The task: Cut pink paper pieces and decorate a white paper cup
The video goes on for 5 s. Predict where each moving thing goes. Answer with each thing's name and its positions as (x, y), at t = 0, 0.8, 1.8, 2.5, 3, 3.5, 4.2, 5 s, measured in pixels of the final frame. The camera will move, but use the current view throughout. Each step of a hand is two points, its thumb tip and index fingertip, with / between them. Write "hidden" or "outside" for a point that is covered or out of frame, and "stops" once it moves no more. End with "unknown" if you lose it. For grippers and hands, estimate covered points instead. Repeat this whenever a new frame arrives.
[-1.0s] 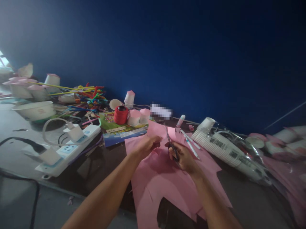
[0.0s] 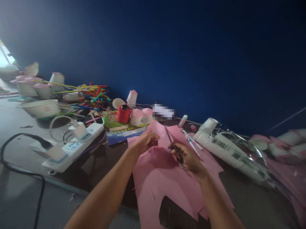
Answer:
black-handled scissors: (174, 146) (176, 144) (182, 138) (183, 141) (180, 141) (177, 142) (173, 144) (172, 145)
round pink paper cutout: (158, 131) (161, 132) (163, 133) (169, 136) (163, 133) (162, 132) stops
left hand: (158, 137)/(152, 137) (162, 142)/(156, 141) (163, 142)/(156, 140) (168, 137)/(164, 139) (165, 135)/(161, 135) (164, 134)/(158, 135) (165, 135)/(159, 136) (162, 136)/(157, 136)
right hand: (170, 149)/(169, 150) (176, 144)/(169, 146) (182, 141)/(177, 140) (176, 140)/(180, 136) (177, 140)/(174, 140) unknown

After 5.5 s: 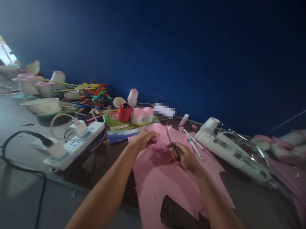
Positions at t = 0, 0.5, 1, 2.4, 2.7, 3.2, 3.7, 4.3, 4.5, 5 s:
black-handled scissors: (172, 145) (172, 147) (181, 140) (176, 143) (177, 143) (176, 143) (180, 139) (178, 144) (178, 144) (186, 138)
left hand: (160, 135)/(154, 133) (156, 135)/(152, 133) (159, 136)/(158, 133) (166, 134)/(160, 137) (166, 135)/(160, 138) (165, 134)/(160, 138) (166, 135)/(161, 136) (167, 139)/(162, 138) (167, 139)/(162, 138) (163, 134)/(161, 134)
right hand: (169, 148)/(168, 148) (168, 150)/(168, 152) (179, 141)/(175, 141) (170, 147)/(169, 143) (170, 147)/(169, 144) (170, 147)/(169, 143) (175, 142)/(172, 141) (173, 145)/(170, 143) (172, 145)/(170, 144) (180, 139)/(179, 136)

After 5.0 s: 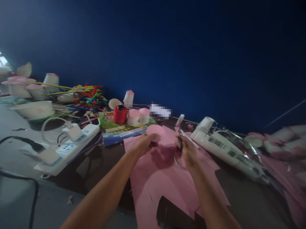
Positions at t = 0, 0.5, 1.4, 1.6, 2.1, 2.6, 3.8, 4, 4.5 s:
black-handled scissors: (180, 139) (187, 135) (188, 136) (188, 136) (185, 137) (166, 143) (160, 149) stops
round pink paper cutout: (156, 133) (155, 130) (158, 142) hidden hidden hidden hidden hidden hidden
white paper cup: (196, 136) (196, 136) (196, 136) (196, 136) (196, 136) (196, 136) (196, 136) (198, 134) (191, 132)
left hand: (159, 135)/(157, 135) (157, 132)/(156, 130) (158, 147)/(161, 140) (162, 149)/(163, 140) (156, 134)/(158, 132) (162, 140)/(165, 134) unknown
right hand: (175, 139)/(175, 136) (181, 137)/(181, 134) (183, 138)/(181, 139) (183, 138)/(181, 138) (182, 140)/(181, 136) (167, 147)/(166, 136) (217, 136)/(208, 132) (216, 136)/(208, 131) (202, 134)/(196, 131)

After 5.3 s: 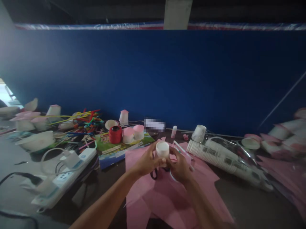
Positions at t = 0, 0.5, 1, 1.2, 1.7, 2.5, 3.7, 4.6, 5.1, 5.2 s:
white paper cup: (163, 152) (138, 149) (142, 152) (142, 153) (145, 159) (141, 163) (143, 159) stops
white marker with teal band: (181, 153) (181, 153) (181, 153) (181, 153) (185, 138) (159, 151) (162, 159) (158, 172) stops
left hand: (165, 160)/(162, 146) (144, 148)/(140, 142) (140, 145)/(143, 146) (141, 146)/(144, 146) (150, 159)/(149, 148) (142, 154)/(146, 148) (157, 167)/(157, 169) (165, 157)/(163, 162) (163, 157)/(163, 165) (164, 156)/(165, 166)
right hand: (164, 157)/(164, 148) (166, 157)/(165, 152) (187, 148)/(185, 146) (182, 149)/(180, 151) (186, 132)/(188, 133) (165, 148)/(166, 150) (160, 156)/(162, 161) (162, 150)/(161, 158) stops

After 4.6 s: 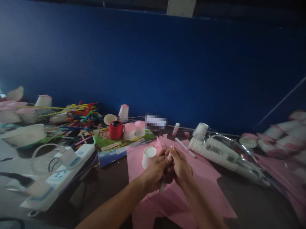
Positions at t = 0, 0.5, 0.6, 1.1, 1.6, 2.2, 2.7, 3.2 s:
white marker with teal band: (166, 170) (165, 173) (166, 172) (170, 163) (170, 166) (166, 170) (208, 149) (173, 163)
left hand: (174, 155)/(170, 160) (172, 155)/(171, 163) (172, 154)/(172, 163) (176, 158)/(175, 171) (171, 157)/(177, 165) (170, 162)/(173, 166) (173, 160)/(181, 159) (151, 167)/(146, 145)
right hand: (170, 147)/(168, 155) (170, 146)/(168, 156) (170, 146)/(168, 155) (179, 142)/(177, 149) (181, 145)/(179, 144) (173, 155)/(162, 149) (197, 140)/(197, 136) (164, 154)/(163, 143)

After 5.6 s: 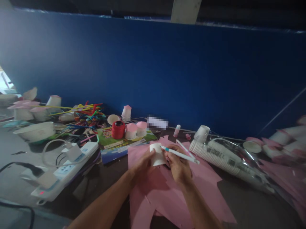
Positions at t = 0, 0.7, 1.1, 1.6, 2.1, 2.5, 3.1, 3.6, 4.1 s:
white paper cup: (157, 155) (162, 153) (163, 154) (163, 156) stops
white marker with teal band: (181, 155) (184, 151) (186, 150) (185, 153) (183, 154) (182, 155) (181, 155) (181, 155) (184, 155)
left hand: (155, 147)/(163, 147) (160, 151)/(165, 148) (161, 153)/(167, 147) (163, 154)/(166, 147) stops
right hand: (169, 151)/(168, 148) (173, 149)/(172, 147) (176, 147)/(176, 145) (173, 148)/(170, 149) (171, 149)/(169, 149) (170, 151)/(168, 149) (169, 151)/(167, 148) (169, 150)/(167, 149) (172, 150)/(170, 150)

